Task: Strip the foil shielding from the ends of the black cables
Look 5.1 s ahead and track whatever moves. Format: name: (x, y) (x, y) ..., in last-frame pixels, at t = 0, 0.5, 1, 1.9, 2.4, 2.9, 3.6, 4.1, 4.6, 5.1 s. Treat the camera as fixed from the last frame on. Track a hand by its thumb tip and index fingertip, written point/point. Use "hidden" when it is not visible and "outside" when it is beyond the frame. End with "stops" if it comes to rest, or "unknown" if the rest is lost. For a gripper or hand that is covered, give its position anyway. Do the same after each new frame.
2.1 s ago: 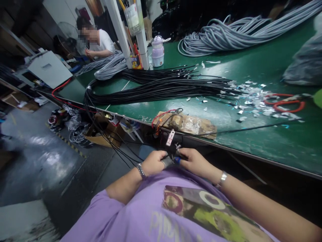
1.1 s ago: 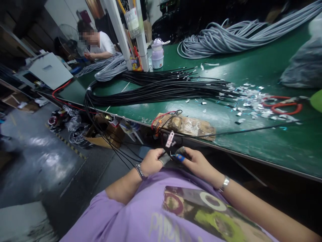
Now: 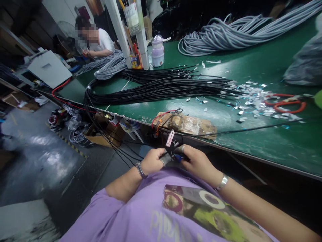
small dark snips: (185, 158) hidden hidden (237, 139) (195, 159) (193, 160) (194, 157) (195, 155) hidden hidden
left hand: (174, 158)/(170, 161) (168, 161)/(169, 163) (177, 162)/(169, 164) (175, 161)/(167, 163) (180, 163)/(174, 163) (180, 161)/(172, 162) (179, 159)/(169, 162) (178, 158)/(169, 160) (176, 156)/(167, 158) (176, 158)/(169, 160)
right hand: (181, 157)/(175, 156) (179, 161)/(177, 162) (176, 161)/(181, 162) (205, 140)/(203, 132) (182, 152)/(180, 160) (180, 154)/(180, 160) (177, 156)/(177, 151) (179, 155)/(177, 149) (181, 157)/(180, 153) (179, 146)/(177, 146)

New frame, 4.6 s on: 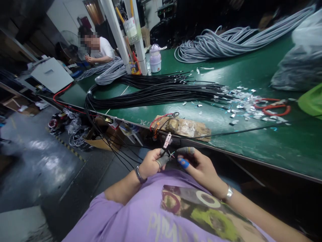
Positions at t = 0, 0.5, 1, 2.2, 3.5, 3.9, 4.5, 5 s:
black cable: (167, 152) (169, 153) (168, 157) (160, 157) (160, 145) (161, 146) (158, 151) (156, 151)
small dark snips: hidden hidden hidden hidden (174, 152) (173, 153) (174, 161) (174, 155)
left hand: (173, 158)/(166, 160) (174, 160)/(168, 163) (175, 161)/(169, 163) (163, 165)/(161, 167) (161, 148)/(161, 151) (162, 150)/(162, 152) (159, 156)/(160, 159) (156, 154)/(157, 156)
right hand: (179, 159)/(177, 155) (177, 149)/(174, 148) (185, 161)/(173, 159) (174, 162)/(165, 164) (169, 135)/(168, 147) (168, 134)/(170, 147) (164, 146)/(166, 155) (169, 144)/(172, 154)

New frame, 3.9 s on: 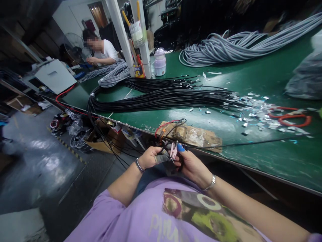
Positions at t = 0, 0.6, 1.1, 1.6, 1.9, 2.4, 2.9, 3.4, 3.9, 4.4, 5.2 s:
black cable: (168, 155) (165, 161) (163, 160) (167, 154) (168, 154) (168, 154) (168, 159) (159, 165) (146, 175) (149, 175) hidden
small dark snips: (181, 163) (182, 172) (182, 166) (182, 160) (181, 160) (181, 160) (186, 162) (209, 155) hidden hidden (249, 106)
left hand: (169, 159)/(168, 160) (166, 166)/(166, 168) (163, 164)/(163, 165) (167, 158)/(165, 159) (169, 159)/(166, 160) (169, 158)/(165, 160) (170, 163)/(165, 164) (160, 166)/(156, 169) (152, 157)/(151, 161) (174, 113)/(171, 111) (219, 101)/(207, 111)
right hand: (176, 143)/(177, 156) (172, 155)/(173, 164) (177, 153)/(179, 164) (175, 144)/(174, 153) (174, 143)/(177, 155) (176, 143)/(175, 153) (181, 147)/(176, 156) (196, 142)/(191, 154) (193, 106)/(197, 108) unknown

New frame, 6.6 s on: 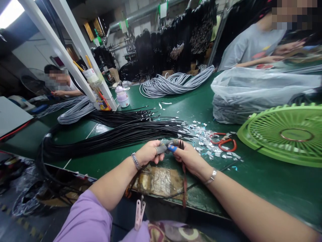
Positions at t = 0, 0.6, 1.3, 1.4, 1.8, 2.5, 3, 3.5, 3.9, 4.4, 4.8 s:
left hand: (172, 146)/(165, 151) (164, 151)/(165, 152) (165, 146)/(160, 151) (165, 147)/(161, 151) (167, 147)/(162, 151) (170, 144)/(161, 149) (168, 145)/(160, 147) (163, 145)/(160, 146) (162, 148)/(159, 149) (162, 148)/(160, 150) (160, 148)/(159, 150)
right hand: (166, 147)/(169, 146) (165, 147)/(171, 149) (167, 147)/(167, 141) (166, 148)/(167, 142) (166, 147)/(169, 148) (170, 146)/(168, 140) (165, 155)/(168, 158) (169, 145)/(168, 144) (169, 145)/(172, 147) stops

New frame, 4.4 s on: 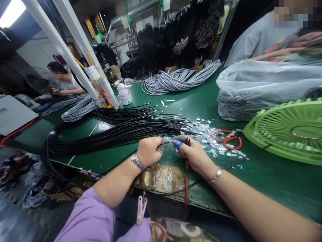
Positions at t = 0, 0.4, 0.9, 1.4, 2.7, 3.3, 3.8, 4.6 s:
black cable: (164, 143) (164, 143) (164, 143) (165, 143) (166, 151) (166, 151) (167, 156) (126, 180)
small dark snips: (187, 144) (187, 144) (188, 143) hidden (186, 146) (181, 149) (187, 158) hidden
left hand: (164, 145)/(162, 148) (162, 145)/(161, 147) (162, 147)/(161, 149) (167, 149)/(163, 152) (171, 156)/(165, 155) (170, 159)/(166, 159) (171, 161)/(167, 161) (131, 185)/(132, 181)
right hand: (172, 141)/(175, 143) (170, 142)/(175, 145) (172, 142)/(173, 136) (171, 144)/(171, 144) (172, 142)/(176, 148) (167, 152)/(177, 155) (176, 157)/(182, 164) (169, 154)/(170, 154)

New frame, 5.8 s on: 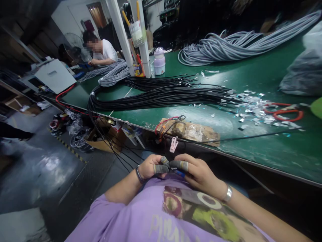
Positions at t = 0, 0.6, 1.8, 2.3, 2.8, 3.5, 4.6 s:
black cable: (169, 167) (163, 159) (167, 153) (166, 159) stops
small dark snips: hidden (187, 160) (181, 154) (187, 161) hidden hidden hidden
left hand: (169, 170)/(166, 170) (167, 163)/(166, 162) (171, 156)/(168, 157) (170, 162)/(168, 162) (171, 164)/(168, 166) (168, 163)/(169, 165) (167, 163)/(166, 164)
right hand: (183, 169)/(171, 167) (177, 145)/(177, 155) (180, 137)/(172, 149) (182, 144)/(177, 157) (172, 160)/(176, 163) (172, 158)/(176, 160) (187, 163)/(180, 161)

